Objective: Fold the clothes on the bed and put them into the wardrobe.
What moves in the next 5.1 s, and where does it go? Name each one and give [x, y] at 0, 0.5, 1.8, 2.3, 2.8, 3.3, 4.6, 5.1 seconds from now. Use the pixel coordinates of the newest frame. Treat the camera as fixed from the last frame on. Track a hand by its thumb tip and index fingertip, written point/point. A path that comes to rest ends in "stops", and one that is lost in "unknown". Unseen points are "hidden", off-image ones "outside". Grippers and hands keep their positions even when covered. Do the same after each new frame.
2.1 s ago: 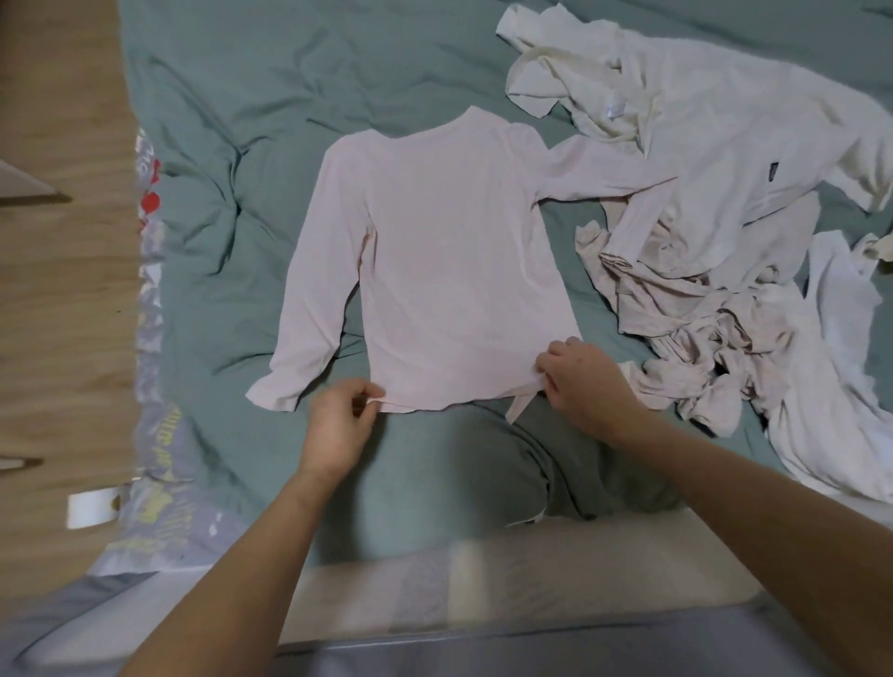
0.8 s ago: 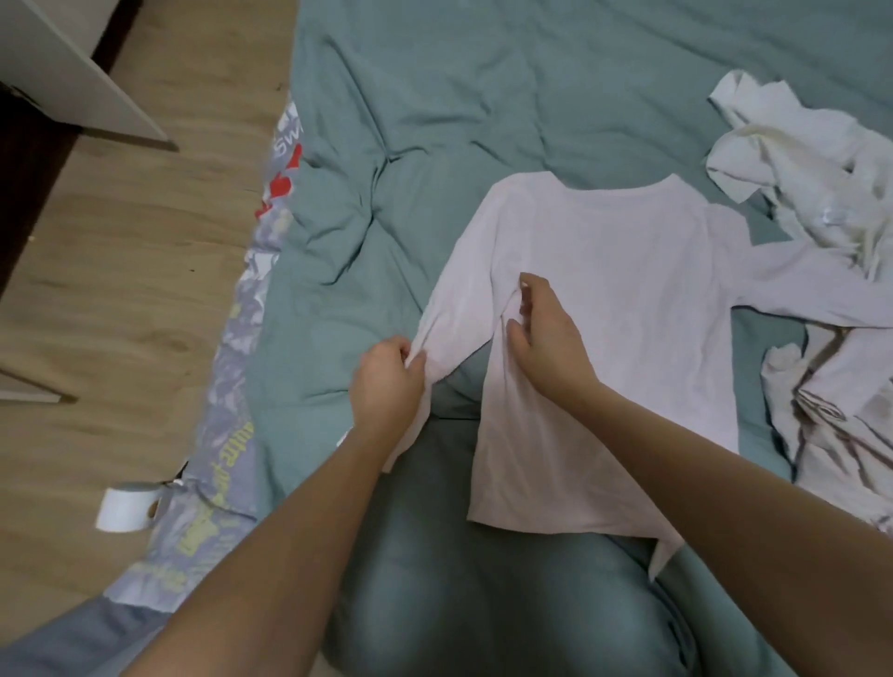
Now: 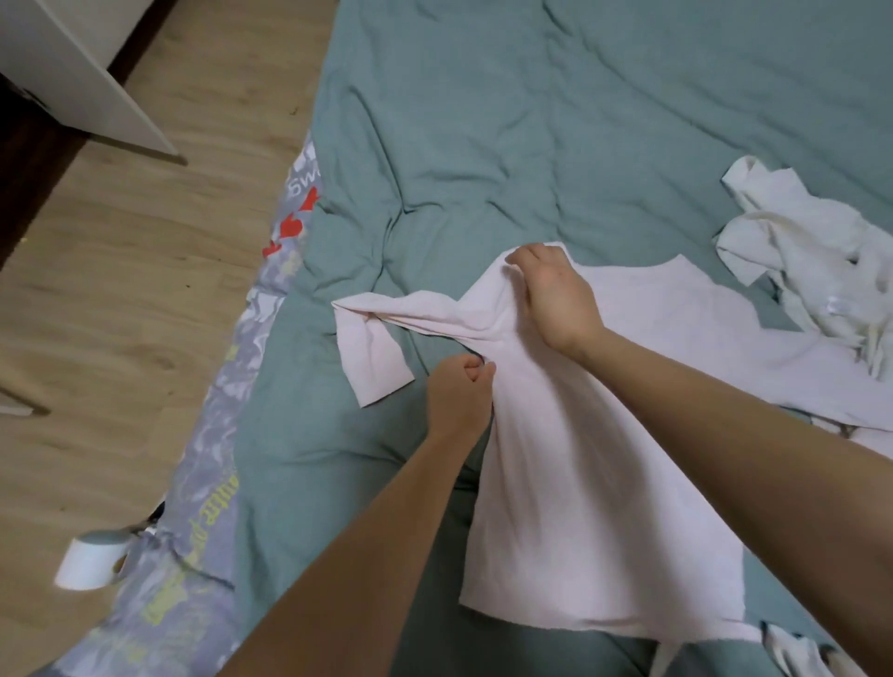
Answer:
pale pink long-sleeved shirt: [614, 419] [602, 396] [609, 400] [587, 400] [584, 402] [576, 399] [565, 406] [564, 412]
left hand: [490, 364]/[481, 390] [489, 326]/[478, 342] [474, 422]/[479, 428] [444, 423]/[443, 439] [441, 452]/[433, 459] [396, 468]/[407, 490] [552, 444]/[548, 388] [556, 454]/[551, 391]
right hand: [529, 277]/[513, 260] [542, 226]/[534, 229] [518, 326]/[509, 327] [481, 303]/[475, 311] [474, 375]/[473, 382] [447, 387]/[451, 397] [626, 547]/[622, 557] [669, 566]/[681, 574]

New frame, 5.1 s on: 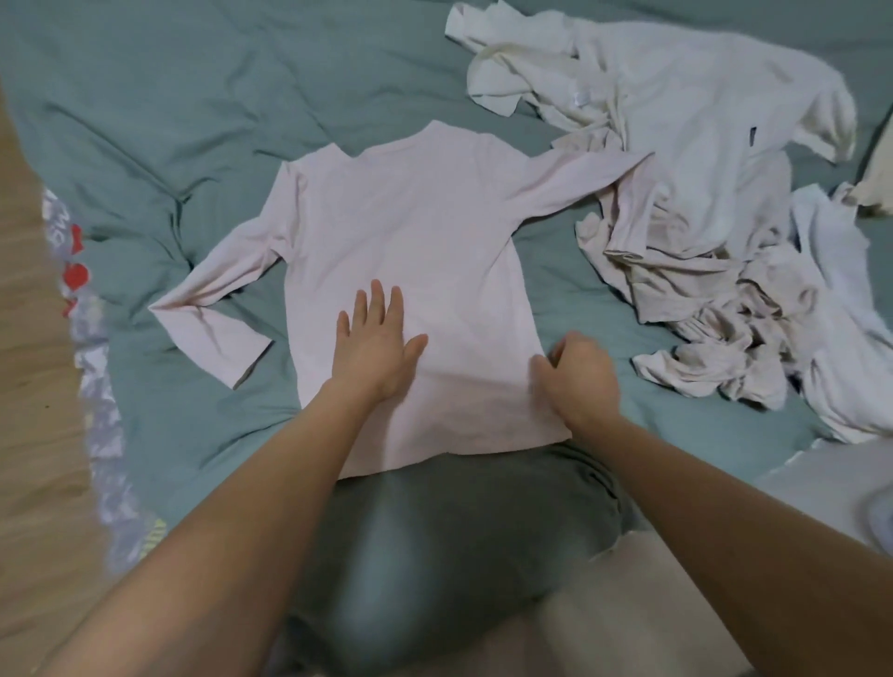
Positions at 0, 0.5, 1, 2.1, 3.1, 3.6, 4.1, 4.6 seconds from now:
pale pink long-sleeved shirt: [407, 293] [412, 297] [422, 284] [429, 252] [479, 210] [499, 200] [512, 197] [525, 173]
left hand: [420, 329]/[392, 283] [432, 264]/[418, 224] [480, 148]/[486, 146] [556, 137]/[544, 131] [736, 142]/[724, 150] [751, 135]/[750, 137] [740, 90]/[743, 86] outside/[666, 2]
right hand: [543, 359]/[557, 361] [572, 255]/[570, 251] [524, 150]/[527, 154] [686, 142]/[708, 140] [772, 155]/[791, 159] [796, 118]/[789, 124] [793, 89]/[788, 87] [686, 2]/outside

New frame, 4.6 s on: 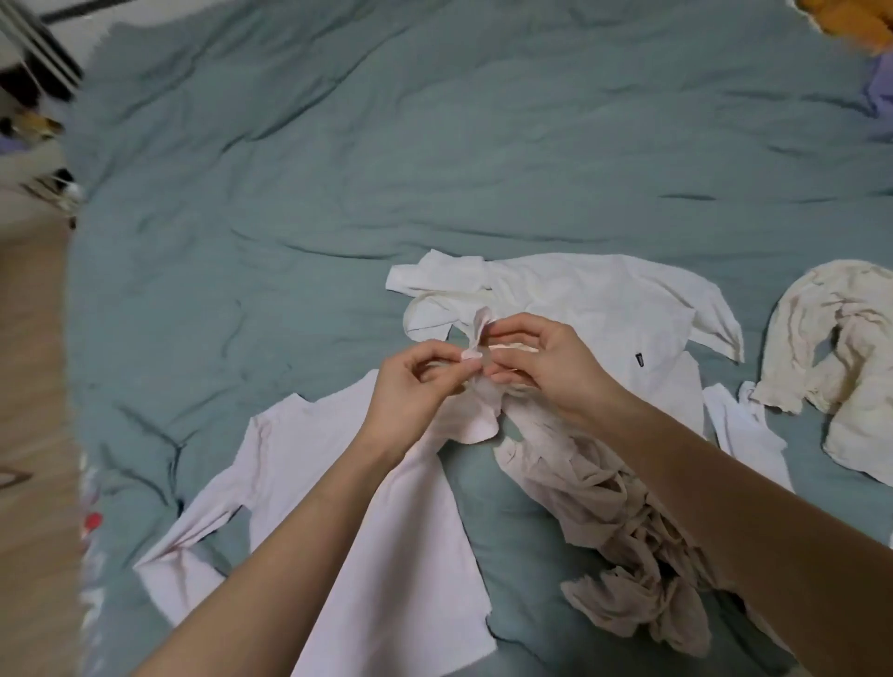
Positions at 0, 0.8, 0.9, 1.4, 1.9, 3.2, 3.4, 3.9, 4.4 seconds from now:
pale pink long-sleeved shirt: [363, 523] [330, 542] [349, 529] [341, 526] [300, 552] [358, 520] [356, 521] [364, 516] [359, 509]
left hand: [480, 361]/[471, 365] [230, 524]/[219, 533] [252, 548]/[232, 544] [246, 529]/[234, 530] [200, 536]/[174, 532] [263, 521]/[235, 513] [341, 463]/[334, 451] [368, 410]/[362, 420] [356, 414]/[348, 418]
right hand: [492, 356]/[483, 337] [253, 435]/[239, 437] [280, 450]/[267, 446] [308, 496]/[305, 486] [201, 518]/[199, 520] [451, 453]/[441, 446] [447, 416]/[431, 401] [410, 383]/[404, 385] [414, 367]/[418, 374]

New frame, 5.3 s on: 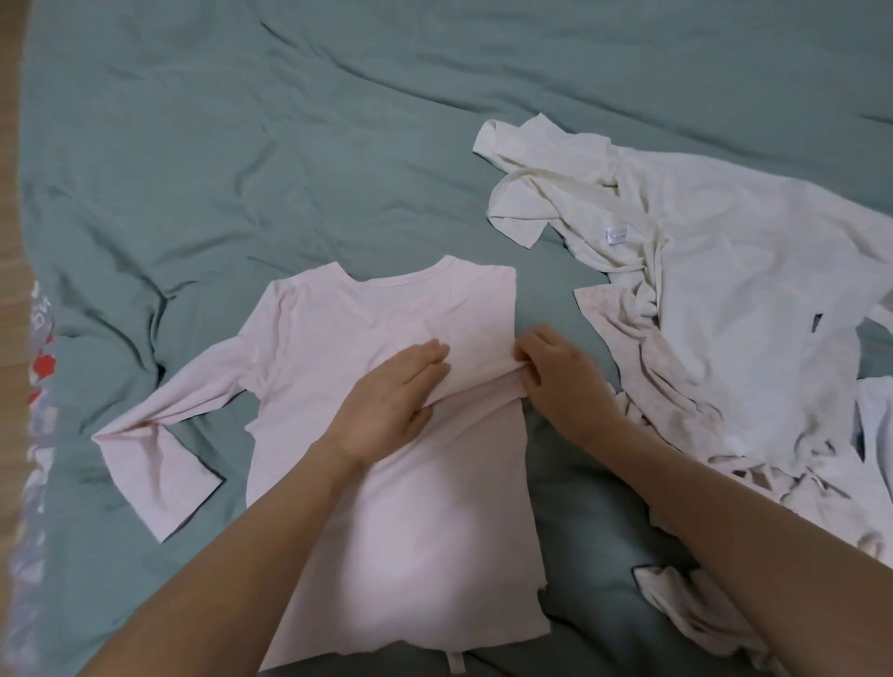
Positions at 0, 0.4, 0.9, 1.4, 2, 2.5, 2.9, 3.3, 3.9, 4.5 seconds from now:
left hand: [430, 403]/[439, 365] [375, 420]/[405, 393] [323, 394]/[308, 384] [297, 399]/[282, 411] [377, 408]/[389, 366] [383, 427]/[376, 368] [428, 487]/[425, 417] [457, 482]/[463, 419] [294, 575]/[264, 569] [263, 629]/[256, 630]
right hand: [531, 366]/[526, 363] [544, 379]/[534, 375] [426, 366]/[416, 321] [402, 362]/[437, 310] [435, 331]/[450, 281] [480, 365]/[497, 325] [507, 513]/[517, 521] [561, 534]/[562, 550] [527, 564]/[540, 562] [569, 590]/[569, 590]

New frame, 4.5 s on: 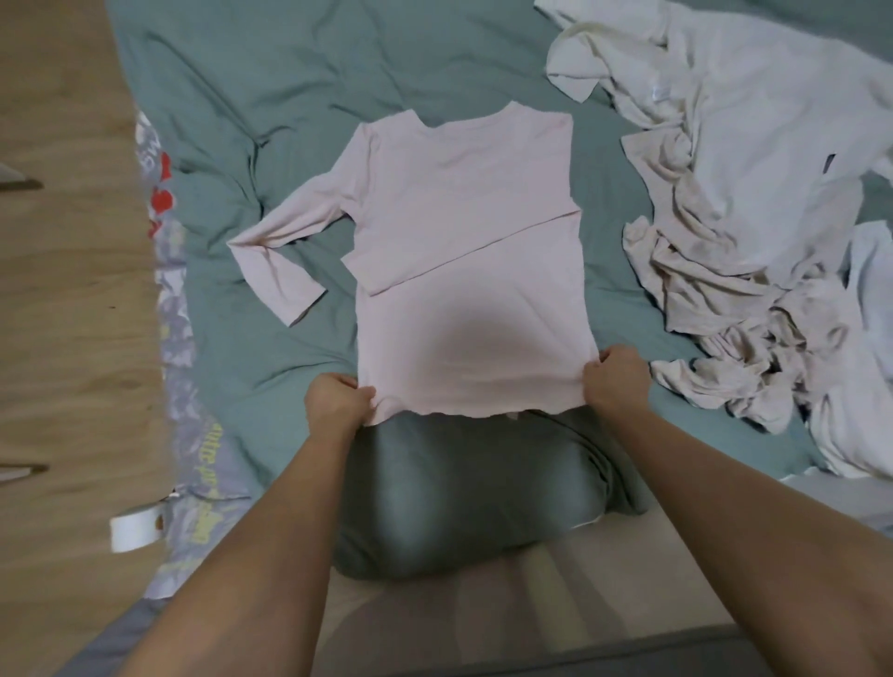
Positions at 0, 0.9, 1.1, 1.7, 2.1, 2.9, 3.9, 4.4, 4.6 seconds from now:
pale pink long-sleeved shirt: [472, 262] [461, 263] [471, 267] [419, 252] [415, 245] [416, 246] [448, 245] [432, 250] [407, 252]
left hand: [370, 392]/[363, 394] [287, 282]/[266, 270] [270, 279]/[242, 284] [127, 260]/[124, 259] [88, 268]/[99, 268] [212, 204]/[223, 206] [256, 181]/[257, 173] [175, 259]/[186, 279] [172, 267]/[179, 284]
right hand: [601, 368]/[601, 370] [430, 258]/[447, 274] [363, 222]/[366, 221] [202, 227]/[213, 230] [193, 211]/[218, 223] [304, 155]/[297, 159] [320, 164]/[331, 140] [224, 259]/[252, 221] [227, 248]/[260, 210]

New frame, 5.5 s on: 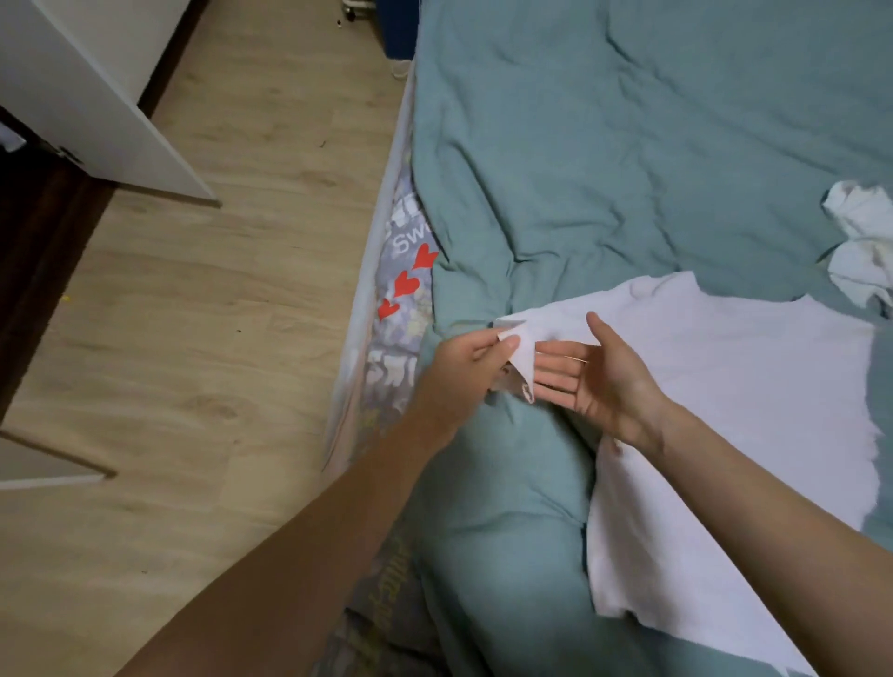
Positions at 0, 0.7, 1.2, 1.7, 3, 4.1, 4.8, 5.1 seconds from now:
pale pink long-sleeved shirt: [739, 454] [770, 465] [746, 461] [744, 462] [741, 460] [735, 462] [717, 456] [723, 461]
left hand: [512, 341]/[522, 348] [690, 358]/[678, 314] [701, 414]/[689, 363] [691, 400]/[669, 378] [637, 278]/[637, 267] [706, 395]/[717, 361] [696, 385]/[684, 336] [677, 329]/[654, 285]
right hand: [579, 314]/[537, 348] [797, 385]/[799, 393] [859, 491]/[867, 503] outside [724, 332]/[716, 309] [771, 449]/[788, 451] [725, 453]/[728, 416] [840, 434]/[840, 419]

